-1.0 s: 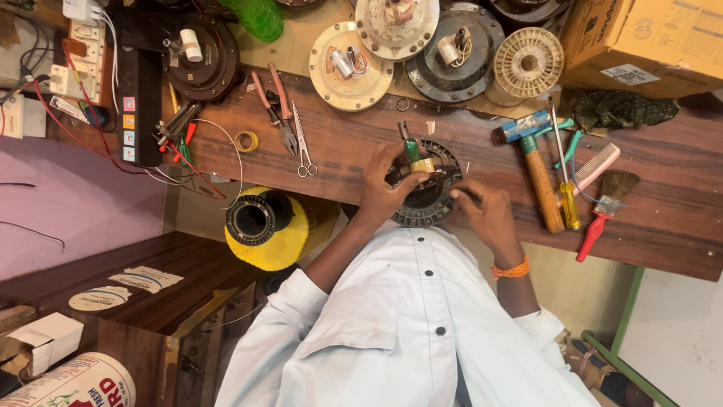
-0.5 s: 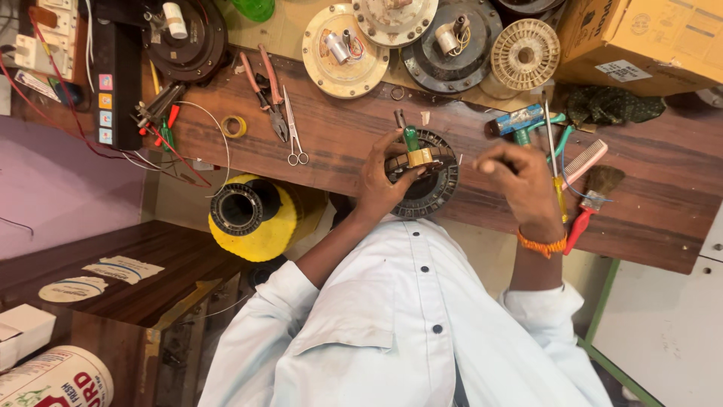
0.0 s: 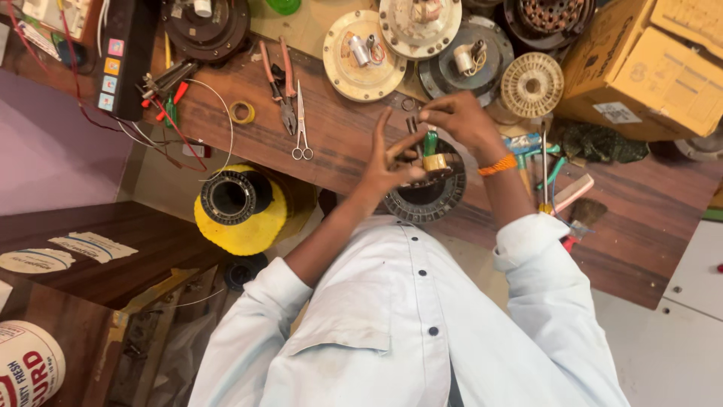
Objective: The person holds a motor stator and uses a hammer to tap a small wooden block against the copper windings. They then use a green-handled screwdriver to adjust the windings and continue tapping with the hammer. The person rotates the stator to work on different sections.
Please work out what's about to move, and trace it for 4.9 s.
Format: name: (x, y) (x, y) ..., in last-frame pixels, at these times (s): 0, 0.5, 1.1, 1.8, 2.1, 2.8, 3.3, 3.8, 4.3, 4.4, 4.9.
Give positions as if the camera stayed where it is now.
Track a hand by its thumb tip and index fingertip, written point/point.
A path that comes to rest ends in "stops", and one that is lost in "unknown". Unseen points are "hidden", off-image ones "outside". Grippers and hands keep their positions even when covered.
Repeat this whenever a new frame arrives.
motor stator with green insert: (429, 165) (429, 168) (429, 167) (432, 166) (422, 162) (416, 161) (419, 161) (413, 164) (422, 159) (423, 160) (429, 160)
left hand: (417, 166)/(391, 113) (427, 179)/(404, 117) (428, 174)/(422, 132) (444, 176)/(428, 148) (429, 169)/(424, 146) (419, 154)/(411, 141) (427, 157)/(428, 137) (419, 172)/(410, 135) (424, 171)/(419, 130) (429, 170)/(413, 118) (429, 175)/(409, 105)
right hand: (418, 115)/(416, 112) (431, 113)/(435, 107) (405, 93)/(413, 97) (484, 226)/(484, 228) (487, 214)/(487, 205) (415, 192)/(417, 184) (420, 189)/(416, 187) (445, 197)/(442, 193) (446, 139)/(449, 133) (440, 131)/(434, 123) (428, 101)/(433, 100)

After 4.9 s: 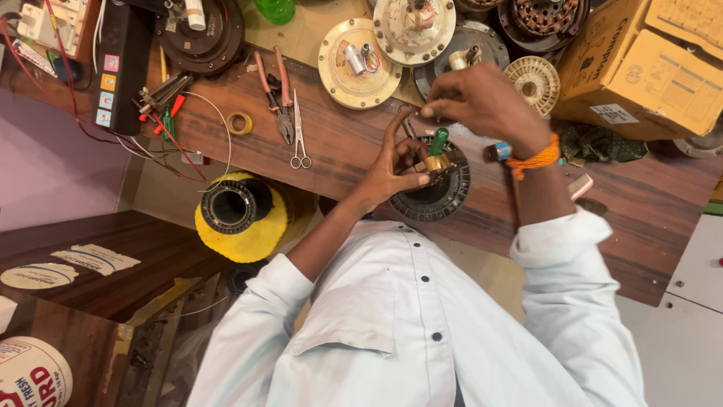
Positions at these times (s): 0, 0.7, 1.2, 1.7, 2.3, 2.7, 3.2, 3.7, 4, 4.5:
left hand: (427, 180)/(405, 111) (440, 182)/(428, 139) (441, 172)/(430, 157) (434, 166)/(413, 118) (435, 173)/(415, 128) (436, 172)/(428, 150) (429, 164)/(419, 146) (425, 155)/(415, 150) (431, 184)/(425, 172) (431, 167)/(427, 158)
right hand: (424, 108)/(429, 106) (452, 221)/(454, 215) (464, 126)/(469, 121) (421, 104)/(422, 102) (460, 173)/(470, 167) (470, 205)/(472, 205) (427, 166)/(418, 159) (483, 180)/(476, 176) (453, 195)/(444, 193) (495, 201)/(489, 197)

